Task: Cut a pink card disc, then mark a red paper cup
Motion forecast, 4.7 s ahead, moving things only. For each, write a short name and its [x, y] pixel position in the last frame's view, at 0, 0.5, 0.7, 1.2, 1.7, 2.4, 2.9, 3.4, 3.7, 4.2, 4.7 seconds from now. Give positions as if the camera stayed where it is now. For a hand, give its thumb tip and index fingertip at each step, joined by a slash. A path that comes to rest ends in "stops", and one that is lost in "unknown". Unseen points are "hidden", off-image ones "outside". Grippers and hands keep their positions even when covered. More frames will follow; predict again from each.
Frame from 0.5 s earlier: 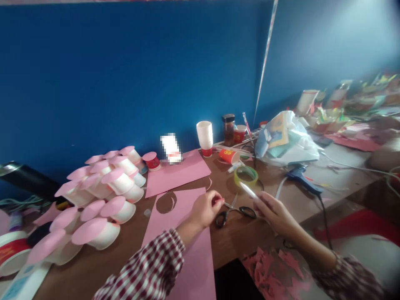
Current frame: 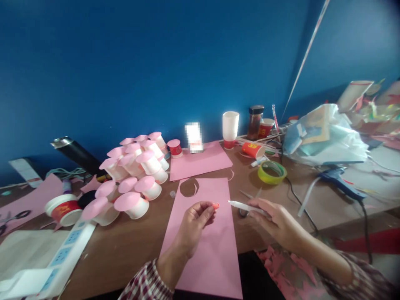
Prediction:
white marker pen: [245, 208] [241, 212] [242, 215] [244, 217] [242, 224] [259, 179] stops
red marker cap: [216, 206] [219, 210] [222, 212] [228, 216] [228, 222] [248, 169] stops
black-handled scissors: [252, 199] [252, 199] [252, 199] [252, 199] [252, 199] [252, 199] [252, 199] [252, 199] [252, 199] [252, 199] [262, 210]
large pink card with round hole: [205, 235] [205, 235] [205, 235] [205, 235] [205, 235] [205, 235] [200, 246] [200, 258] [199, 260] [201, 257] [201, 257]
left hand: [214, 206]/[214, 207] [215, 208]/[220, 210] [219, 210]/[223, 212] [224, 211]/[228, 215] [226, 213]/[230, 221] [202, 239]/[202, 222] [193, 259]/[202, 240] [203, 266]/[204, 246] [203, 267]/[205, 248] [205, 267]/[205, 247] [202, 277]/[201, 251]
right hand: [250, 212]/[245, 209] [248, 215]/[239, 211] [248, 215]/[239, 213] [250, 217]/[239, 213] [250, 223]/[239, 219] [243, 198]/[238, 188] [256, 223]/[254, 219] [214, 212]/[215, 215] [219, 218]/[219, 219] [262, 213]/[261, 205] [268, 223]/[268, 219]

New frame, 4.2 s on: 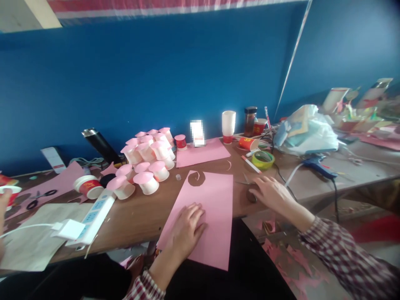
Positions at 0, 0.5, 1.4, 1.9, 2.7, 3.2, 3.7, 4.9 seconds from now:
black-handled scissors: [252, 192] [253, 187] [257, 229] [253, 238] [236, 210] stops
large pink card with round hole: [203, 212] [203, 212] [203, 217] [197, 209] [199, 199] [199, 199] [199, 199] [204, 203]
left hand: [205, 224]/[206, 211] [204, 228]/[202, 211] [206, 240]/[206, 238] [196, 235]/[196, 232] [193, 218]/[191, 222] [192, 220]/[191, 219] [192, 221]/[190, 220] [197, 242]/[191, 229]
right hand: [252, 187]/[253, 182] [257, 195]/[258, 194] [266, 243]/[250, 226] [257, 251]/[248, 241] [240, 210]/[236, 219] [234, 209]/[233, 219] [232, 211]/[233, 220] [232, 212]/[237, 223]

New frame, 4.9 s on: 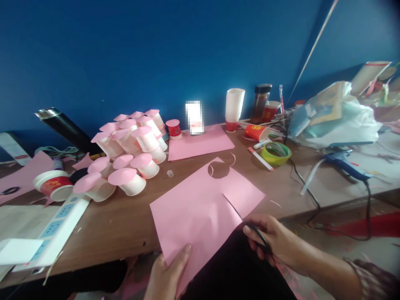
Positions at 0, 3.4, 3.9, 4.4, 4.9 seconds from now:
black-handled scissors: [247, 225] [241, 205] [244, 202] [256, 212] [266, 196]
large pink card with round hole: [203, 212] hidden hidden [205, 168] [237, 148]
right hand: [240, 226]/[246, 238] [238, 203]/[236, 219] [239, 200]/[243, 213] [255, 212]/[247, 217] [260, 211]/[253, 194]

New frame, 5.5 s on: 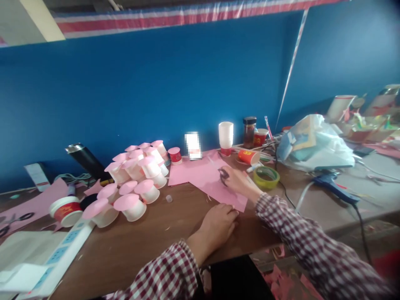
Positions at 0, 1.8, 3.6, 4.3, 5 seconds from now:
small pink card piece: [238, 204] [217, 173] [200, 181] [202, 173] [204, 174]
left hand: [236, 224]/[239, 216] [204, 178]/[202, 178] [205, 183]/[208, 180] [195, 177]/[193, 176] [203, 181]/[205, 181]
right hand: [223, 176]/[221, 172] [223, 166]/[220, 163] [219, 171]/[218, 163] [221, 168]/[219, 165] [217, 174]/[219, 167]

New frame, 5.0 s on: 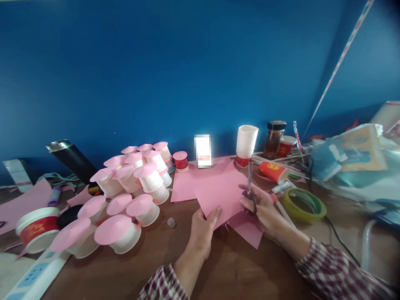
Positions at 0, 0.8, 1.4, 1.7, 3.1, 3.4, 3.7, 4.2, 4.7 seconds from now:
black-handled scissors: [249, 193] [235, 212] [233, 212] [234, 212] [235, 210] stops
small pink card piece: [221, 196] [194, 190] [205, 195] [205, 194] [210, 197] stops
left hand: [221, 207]/[221, 203] [200, 196]/[198, 192] [209, 201]/[211, 200] [209, 201]/[210, 199] [214, 203]/[216, 201] [214, 203]/[216, 201] [214, 202]/[216, 202] [214, 201]/[216, 204] [210, 200]/[213, 203]
right hand: [240, 198]/[239, 186] [230, 217]/[225, 209] [228, 223]/[223, 212] [229, 220]/[225, 213] [229, 216]/[234, 219] [230, 214]/[233, 219] [229, 213]/[232, 216] [229, 214]/[233, 218] [230, 213]/[228, 210]

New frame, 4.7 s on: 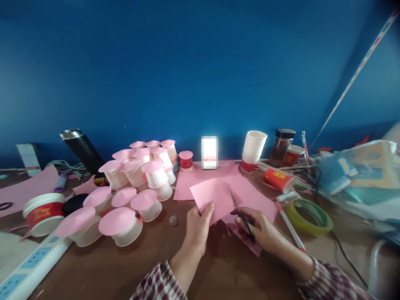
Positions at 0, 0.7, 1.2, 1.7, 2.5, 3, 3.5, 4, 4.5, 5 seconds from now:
black-handled scissors: [239, 213] [242, 214] [242, 214] [242, 214] [241, 212] [241, 213] [242, 213] [247, 210] [251, 198] [256, 199]
small pink card piece: [212, 198] [215, 201] [214, 201] [213, 200] [213, 200] [213, 201] [213, 201] [220, 207] [226, 213] [232, 201]
left hand: [214, 202]/[216, 205] [217, 203]/[219, 206] [216, 203]/[217, 206] [214, 202]/[215, 204] [214, 201]/[215, 203] [215, 201]/[215, 203] [214, 201]/[214, 201] [221, 208]/[222, 205] [226, 213]/[227, 211] [221, 205]/[231, 207]
right hand: [234, 217]/[231, 214] [234, 219]/[233, 214] [234, 219]/[232, 212] [234, 222]/[233, 214] [237, 217]/[234, 216] [237, 217]/[234, 217] [240, 215]/[236, 219] [243, 212]/[247, 222] [247, 202]/[242, 199] [247, 203]/[243, 193]

